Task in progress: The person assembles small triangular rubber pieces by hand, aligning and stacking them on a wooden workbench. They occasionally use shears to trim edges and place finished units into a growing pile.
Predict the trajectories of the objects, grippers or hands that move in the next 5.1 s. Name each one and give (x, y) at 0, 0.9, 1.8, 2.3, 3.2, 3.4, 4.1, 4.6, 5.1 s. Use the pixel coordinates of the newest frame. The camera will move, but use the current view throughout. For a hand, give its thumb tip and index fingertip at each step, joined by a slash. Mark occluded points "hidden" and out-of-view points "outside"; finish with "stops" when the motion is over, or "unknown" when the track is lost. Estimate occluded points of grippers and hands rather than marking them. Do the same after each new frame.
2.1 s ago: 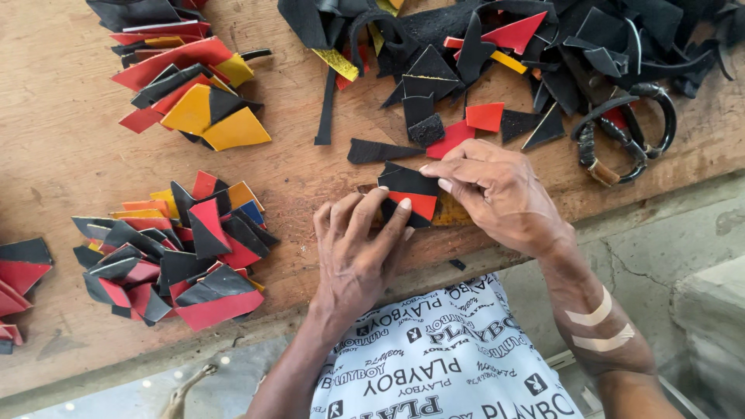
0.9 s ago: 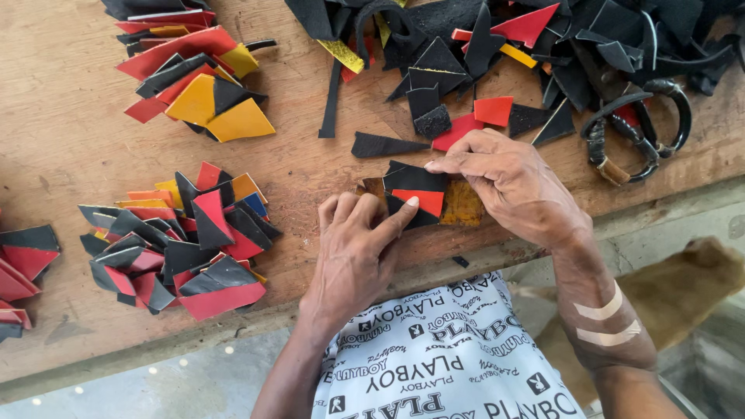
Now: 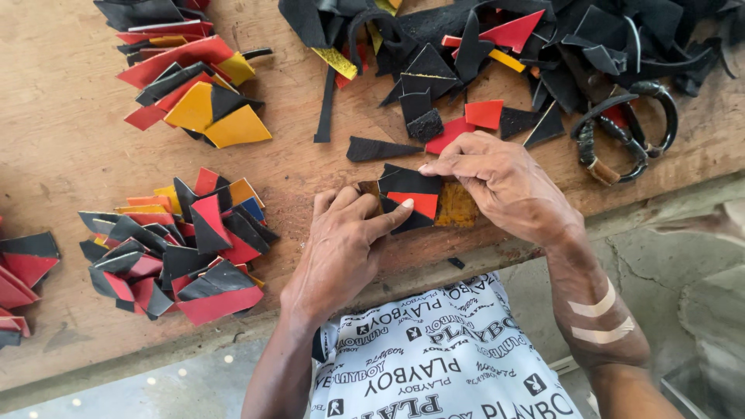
black rubber piece with orange-red stripe: (411, 208) (410, 208) (385, 217) (327, 192) (208, 117) stops
black angular rubber piece: (409, 179) (412, 183) (372, 193) (317, 189) hidden hidden hidden hidden hidden
left hand: (385, 237)/(410, 206) (413, 225)/(376, 195) (369, 196)/(375, 176) (321, 208)/(277, 166) (325, 248)/(315, 239) (304, 251)/(289, 243) (146, 89)/(113, 43) (130, 191)/(91, 155) (240, 224)/(148, 179)
right hand: (457, 177)/(424, 166) (429, 196)/(434, 172) (408, 214)/(400, 187) (341, 202)/(331, 173) (167, 118)/(128, 59) (161, 160)/(110, 134) (209, 125)/outside (216, 221)/(161, 194) (266, 198)/(234, 196)

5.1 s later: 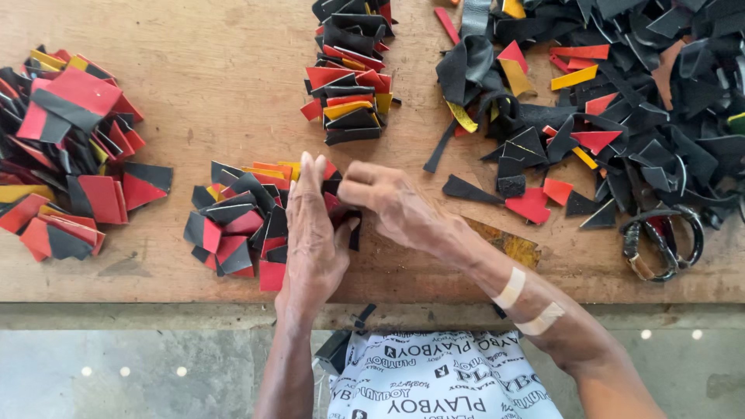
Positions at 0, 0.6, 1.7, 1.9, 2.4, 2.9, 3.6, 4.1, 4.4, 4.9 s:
red and black rubber piece: (333, 200) (474, 238) (486, 255) (482, 256) (481, 257) (480, 259) (478, 256) (479, 258) (474, 256) (469, 257)
left hand: (341, 224)/(313, 162) (363, 220)/(359, 193) (409, 228)/(422, 199) (398, 224)/(411, 194) (449, 257)/(461, 215) (452, 266)/(474, 252) (449, 298)/(481, 256) (462, 298)/(480, 261) (464, 302)/(476, 261) (464, 306)/(471, 263)
right hand: (369, 211)/(352, 200) (481, 252)/(471, 200) (489, 276)/(504, 245) (488, 281)/(502, 249) (486, 287)/(501, 250) (485, 283)/(498, 250) (510, 211)/(529, 174) (580, 177)/(603, 156) (525, 176)/(541, 147) (589, 182)/(643, 140)

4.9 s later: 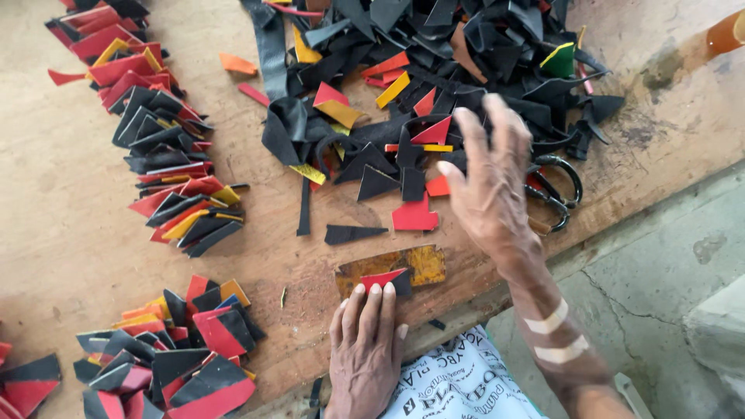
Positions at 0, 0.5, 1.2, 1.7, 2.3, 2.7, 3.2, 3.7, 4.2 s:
black four-sided rubber piece: hidden hidden hidden (470, 130) (383, 256) (382, 262) stops
left hand: (402, 328)/(387, 287) (405, 330)/(388, 293) (405, 330)/(389, 290) (404, 328)/(390, 288) (404, 325)/(391, 286) (405, 328)/(391, 289) (406, 327)/(391, 287) (398, 323)/(389, 284) (376, 330)/(390, 282)
right hand: (448, 166)/(464, 114) (497, 167)/(495, 148) (488, 143)/(490, 122) (478, 125)/(480, 120) (385, 245)/(374, 239) (382, 253)/(378, 245) (378, 254)/(372, 246) (431, 202)/(419, 196) (408, 307)/(398, 253)

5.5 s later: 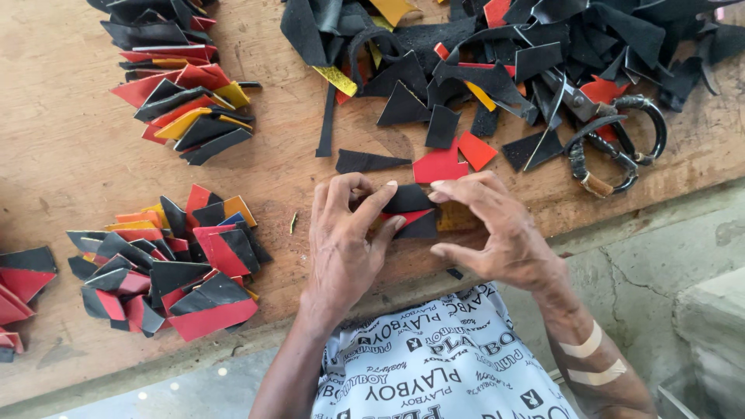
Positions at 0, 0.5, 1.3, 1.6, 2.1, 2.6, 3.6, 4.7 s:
red and black rubber piece: (410, 222) (414, 220) (409, 222) (410, 222) (406, 222) (361, 222) (216, 232) (216, 232)
black four-sided rubber piece: (410, 198) (409, 194) (405, 194) (406, 194) (404, 195) (420, 176) (234, 136) (214, 136)
black and mustard rubber piece: (235, 209) (235, 209) (235, 209) (235, 209) (235, 209) (235, 209) (235, 209) (233, 168)
blue and red rubber piece: hidden hidden hidden hidden (228, 210) (228, 210) (228, 210) (236, 197)
left hand: (397, 223)/(392, 186) (399, 220)/(400, 196) (373, 215)/(391, 197) (380, 222)/(391, 196) (409, 235)/(376, 206) (367, 228)/(351, 218) (264, 240)/(225, 215) (245, 228)/(175, 206)
right hand: (419, 247)/(417, 174) (448, 292)/(459, 190) (432, 280)/(427, 192) (434, 271)/(430, 193) (412, 209)/(415, 175) (423, 191)/(435, 174) (233, 155)/(226, 124) (226, 182)/(225, 167)

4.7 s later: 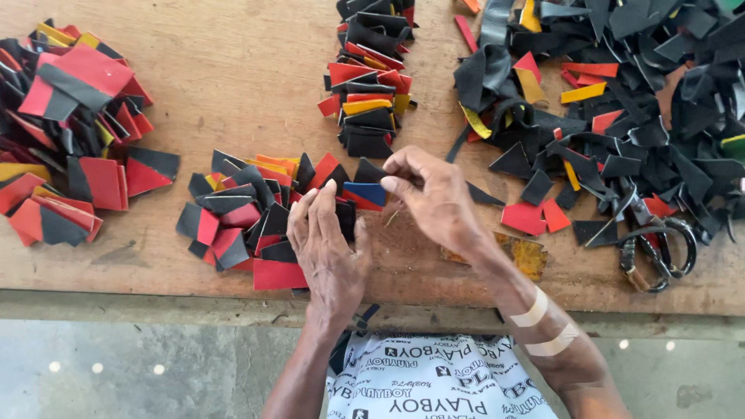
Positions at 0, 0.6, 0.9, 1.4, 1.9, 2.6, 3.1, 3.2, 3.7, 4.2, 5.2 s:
black and mustard rubber piece: (372, 173) (427, 191) (495, 248) (498, 252) (507, 257) (511, 213) (485, 201) (487, 194) (507, 165) (535, 178) (536, 174)
large shears with wrapped handles: (644, 223) (644, 223) (644, 223) (644, 223) (644, 223) (668, 263) (738, 267) (676, 264) (572, 249) (525, 247) (519, 245)
blue and red rubber piece: (364, 196) (354, 219) (363, 208) stops
left hand: (359, 223)/(329, 182) (365, 214)/(346, 190) (425, 231)/(422, 205) (498, 273)/(491, 220) (505, 266)/(514, 247) (509, 193)/(516, 190) (490, 202)/(487, 181) (484, 197)/(474, 182) (503, 199)/(488, 144) (538, 195)/(539, 168) (539, 187)/(547, 159)
right hand: (377, 180)/(379, 169) (442, 181)/(436, 174) (510, 231)/(498, 221) (559, 257)/(556, 245) (646, 280)/(691, 258) (668, 315)/(688, 296) (658, 287)/(672, 289) (615, 281)/(629, 276) (535, 282)/(534, 275) (489, 281)/(491, 270) (486, 260)/(499, 267)

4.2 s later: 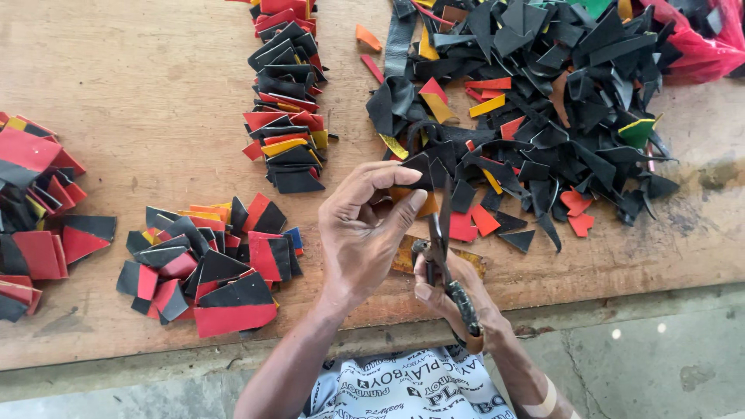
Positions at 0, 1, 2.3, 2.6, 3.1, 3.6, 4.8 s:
black and mustard rubber piece: (416, 186) (414, 184) (423, 198) (421, 210) (432, 247) (429, 265) (427, 260)
large shears with wrapped handles: (440, 250) (435, 249) (477, 233) (542, 215) (547, 212) stops
left hand: (419, 201)/(414, 178) (419, 193)/(417, 169) (410, 197)/(413, 174) (409, 210)/(406, 180) (415, 253)/(409, 241) (398, 285)/(401, 239) (403, 286)/(406, 242)
right hand: (415, 287)/(424, 278) (416, 269)/(429, 274) (456, 256)/(464, 257) (523, 240)/(549, 247) (479, 281)/(506, 228) (432, 294)/(438, 258) (448, 285)/(459, 245)

